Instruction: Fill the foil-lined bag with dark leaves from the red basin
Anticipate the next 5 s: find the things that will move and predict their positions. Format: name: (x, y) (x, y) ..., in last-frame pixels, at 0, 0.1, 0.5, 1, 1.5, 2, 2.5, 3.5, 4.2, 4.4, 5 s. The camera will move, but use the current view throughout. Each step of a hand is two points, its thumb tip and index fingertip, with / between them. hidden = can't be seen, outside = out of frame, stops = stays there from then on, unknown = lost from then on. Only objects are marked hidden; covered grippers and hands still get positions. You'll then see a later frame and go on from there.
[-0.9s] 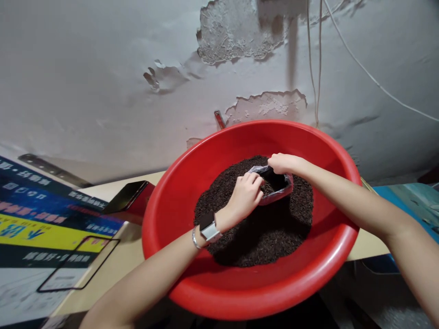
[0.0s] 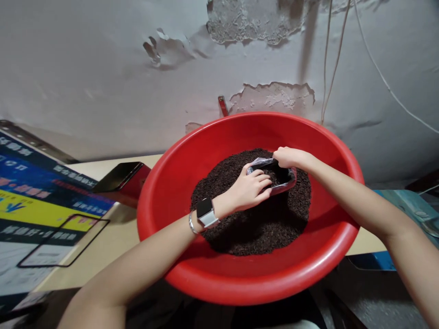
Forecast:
left hand: (272, 191)/(270, 191) (279, 204)/(275, 203) (260, 248)/(262, 229) (263, 246)/(262, 231) (282, 191)/(283, 184) (276, 182)/(276, 179) (259, 258)/(270, 229) (278, 181)/(278, 174) (263, 251)/(271, 220) (260, 254)/(269, 226) (277, 238)/(280, 228)
right hand: (281, 163)/(277, 163) (282, 163)/(277, 163) (283, 162)/(278, 163) (282, 162)/(277, 162) (280, 163)/(277, 162) (279, 163)/(276, 163) (282, 162)/(277, 163) (278, 164)/(276, 163) (282, 162)/(276, 162) (278, 164)/(277, 165) (269, 164)/(278, 165)

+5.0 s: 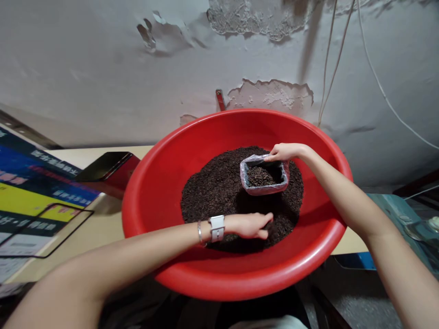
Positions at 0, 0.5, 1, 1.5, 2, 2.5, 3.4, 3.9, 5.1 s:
left hand: (266, 237)/(269, 226) (273, 176)/(276, 167) (273, 247)/(277, 220) (277, 241)/(272, 230) (284, 186)/(278, 181) (261, 192)/(264, 162) (257, 195)/(259, 164) stops
right hand: (263, 162)/(272, 164) (268, 161)/(272, 165) (261, 162)/(271, 165) (261, 162)/(272, 165) (266, 161)/(272, 165) (263, 161)/(271, 164) (246, 251)/(246, 224) unknown

